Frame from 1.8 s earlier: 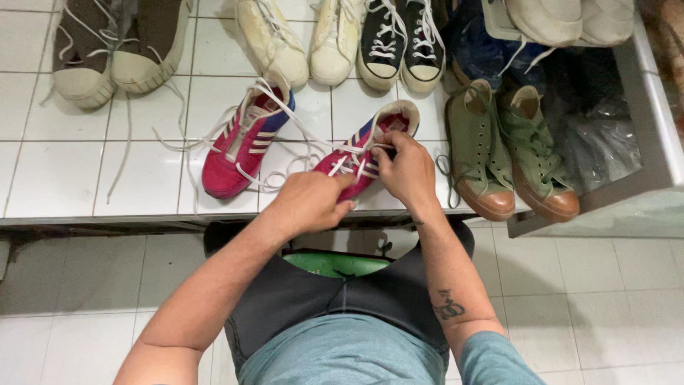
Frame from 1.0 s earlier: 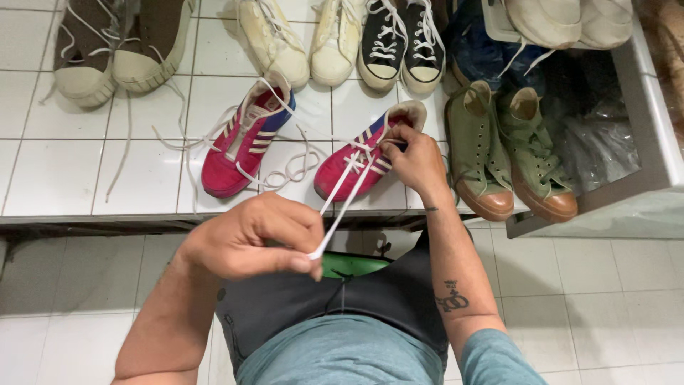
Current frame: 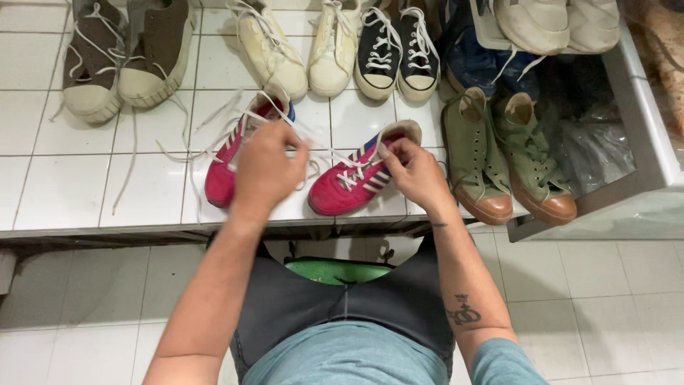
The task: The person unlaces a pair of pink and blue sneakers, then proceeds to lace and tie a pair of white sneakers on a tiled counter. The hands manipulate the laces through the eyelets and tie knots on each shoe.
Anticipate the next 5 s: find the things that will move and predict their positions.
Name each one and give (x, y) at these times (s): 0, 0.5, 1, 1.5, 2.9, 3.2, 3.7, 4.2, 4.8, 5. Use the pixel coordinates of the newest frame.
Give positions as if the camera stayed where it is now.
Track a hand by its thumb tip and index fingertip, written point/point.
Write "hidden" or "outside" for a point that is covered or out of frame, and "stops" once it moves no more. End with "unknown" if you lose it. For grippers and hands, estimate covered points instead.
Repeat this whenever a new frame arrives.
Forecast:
pink and blue sneaker: (361, 171) (364, 178) (349, 159) (360, 171) (359, 142) (363, 159) (359, 163) (364, 163) (350, 161) (360, 170)
white shoelace: (337, 158) (324, 148) (329, 137) (355, 157) (352, 165) (353, 171) (345, 155) (346, 171) (316, 141) (351, 160)
left hand: (305, 145)/(292, 146) (354, 172)/(347, 169) (279, 107)/(277, 92) (343, 155)/(352, 132) (335, 184)/(327, 166) (350, 148)/(351, 133) (337, 122)/(334, 117) (351, 134)/(349, 127) (265, 84)/(259, 64) (344, 151)/(352, 140)
right hand: (382, 153)/(388, 157) (383, 166)/(371, 150) (388, 161)/(379, 159) (386, 159)/(375, 156) (393, 152)/(384, 143) (391, 158)/(376, 147) (386, 159)/(377, 152) (383, 162)/(371, 153) (385, 165)/(369, 159) (383, 164)/(369, 159)

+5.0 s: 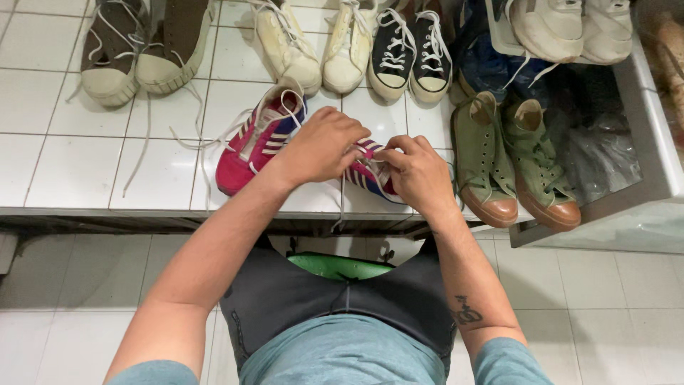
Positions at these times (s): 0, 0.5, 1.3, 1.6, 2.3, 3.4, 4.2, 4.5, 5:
pink and blue sneaker: (367, 168) (355, 163) (380, 156) (390, 154) (400, 148) (383, 146) (366, 164) stops
white shoelace: (358, 158) (323, 148) (361, 178) (375, 147) (426, 138) (382, 164) (381, 184) stops
left hand: (352, 149)/(360, 139) (288, 55)/(288, 57) (342, 142)/(347, 152) (240, 58)/(209, 31) (385, 177)/(388, 159) (365, 161)/(372, 144) (348, 163)/(354, 154) (348, 168)/(352, 158) (347, 170)/(349, 159)
right hand: (389, 163)/(376, 157) (395, 163)/(379, 159) (380, 119)/(374, 114) (403, 149)/(396, 140) (498, 129)/(513, 117) (387, 169)/(388, 149) (382, 181)/(378, 166) (378, 189)/(375, 181) (395, 168)/(392, 152)

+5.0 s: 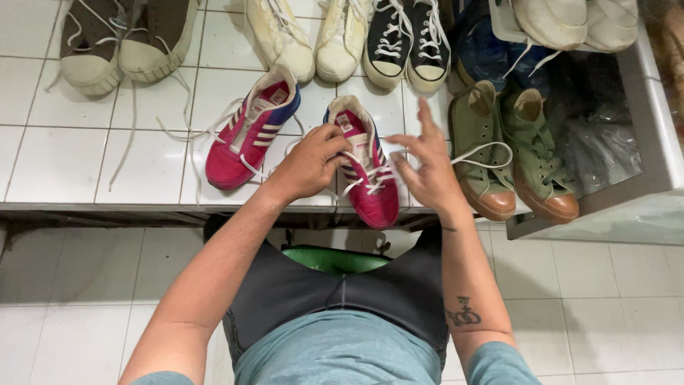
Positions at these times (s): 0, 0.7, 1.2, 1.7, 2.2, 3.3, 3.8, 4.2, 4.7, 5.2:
white shoelace: (376, 176) (365, 179) (400, 171) (364, 178) (371, 176) (366, 180) (314, 164) (365, 181) (368, 180) (368, 113)
left hand: (346, 163)/(349, 151) (344, 162)/(348, 150) (333, 159)/(337, 148) (336, 153)/(340, 141) (358, 175)/(359, 171) (363, 180)/(363, 164) (228, 76)/(228, 81) (349, 181)/(361, 168) (359, 189)/(356, 176) (357, 185)/(356, 177)
right hand: (395, 161)/(393, 145) (371, 178)/(363, 162) (445, 112)/(442, 112) (373, 148)/(380, 119) (383, 147)/(390, 129) (374, 151)/(372, 142) (386, 148)/(385, 145) (380, 151)/(375, 146) (379, 174)/(383, 138) (402, 46)/(415, 9)

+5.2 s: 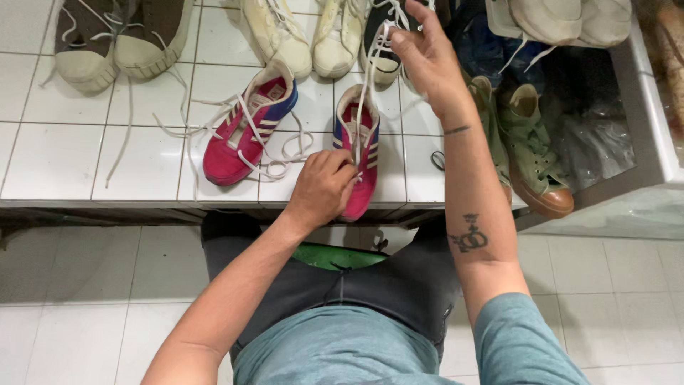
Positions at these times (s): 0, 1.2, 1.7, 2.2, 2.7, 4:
pink and blue sneaker: (358, 152) (369, 136) (367, 134) (367, 136) (371, 139) (373, 136)
white shoelace: (363, 107) (353, 141) (352, 163) (350, 175) (345, 186) (350, 151)
left hand: (354, 180)/(353, 172) (362, 184)/(354, 176) (367, 230)/(358, 202) (353, 243)/(358, 239) (315, 243)/(324, 235) (335, 157)/(332, 155)
right hand: (396, 38)/outside (371, 145)/(376, 137) (376, 138)/(384, 130) (378, 137)/(385, 130) (383, 139)/(390, 134) (372, 145)/(378, 136)

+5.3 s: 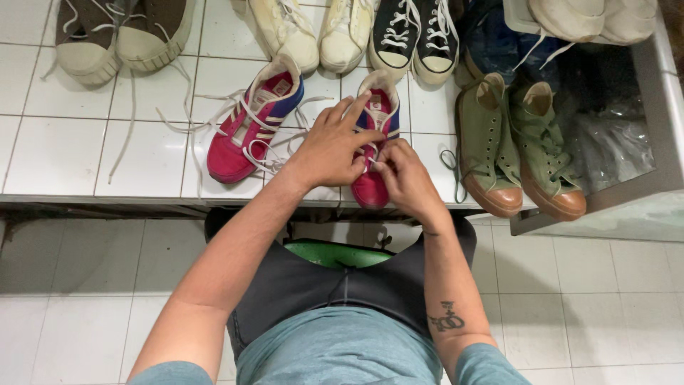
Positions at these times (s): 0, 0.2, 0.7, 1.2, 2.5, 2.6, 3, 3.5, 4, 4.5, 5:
pink and blue sneaker: (375, 139) (374, 139) (348, 147) (349, 147) (347, 141) (347, 140) (353, 141) (353, 139) (349, 137) (348, 138) (342, 131)
white shoelace: (372, 156) (387, 160) (360, 167) (356, 164) (356, 163) (354, 164) (388, 151) (388, 147) (371, 153) (387, 145) (372, 162)
left hand: (359, 161)/(380, 136) (366, 161)/(375, 134) (350, 157)/(352, 146) (337, 152)/(345, 142) (337, 138)/(341, 131) (339, 138)/(341, 131) (339, 136)/(339, 127) (340, 132)/(339, 120) (341, 134)/(339, 124) (327, 134)/(335, 122) (304, 154)/(304, 120)
right hand: (378, 167)/(384, 162) (405, 160)/(406, 163) (374, 168)/(375, 161) (372, 178)/(376, 158) (397, 146)/(408, 131) (375, 164)/(382, 149) (451, 123)/(450, 118) (421, 136)/(418, 138) (371, 157)/(377, 150) (411, 122)/(413, 118) (364, 176)/(385, 138)

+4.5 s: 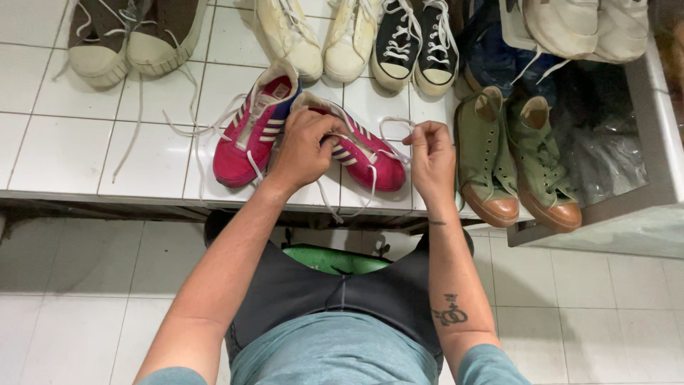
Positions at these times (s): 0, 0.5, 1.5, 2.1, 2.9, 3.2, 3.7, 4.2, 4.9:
pink and blue sneaker: (353, 144) (347, 138) (356, 147) (341, 145) (311, 150) (268, 109) (262, 74) (264, 68) (270, 43)
pink and blue sneaker: (255, 125) (255, 125) (255, 125) (255, 125) (251, 121) (216, 94) (215, 59) (215, 58) (220, 31)
white shoelace: (390, 153) (375, 169) (414, 106) (324, 50) (213, 51) stops
cream white sneaker: (290, 35) (290, 35) (290, 35) (290, 35) (290, 35) (290, 35) (292, 16) (301, 30) (316, 48)
cream white sneaker: (351, 36) (351, 36) (351, 36) (351, 36) (351, 36) (351, 36) (351, 36) (366, 12) (363, 36)
left hand: (332, 140)/(341, 129) (309, 159)/(311, 126) (369, 137)/(364, 106) (313, 89)/(306, 78) (261, 166)/(216, 141) (249, 147)/(199, 123) (269, 119)/(217, 79) (291, 133)/(263, 99) (284, 106)/(263, 71)
right hand: (414, 131)/(416, 127) (368, 182)/(389, 146) (476, 69)/(469, 65) outside (313, 187)/(328, 118) (272, 141)/(288, 89) (306, 66)/(312, 50) (292, 18)/outside (317, 45)/(336, 25)

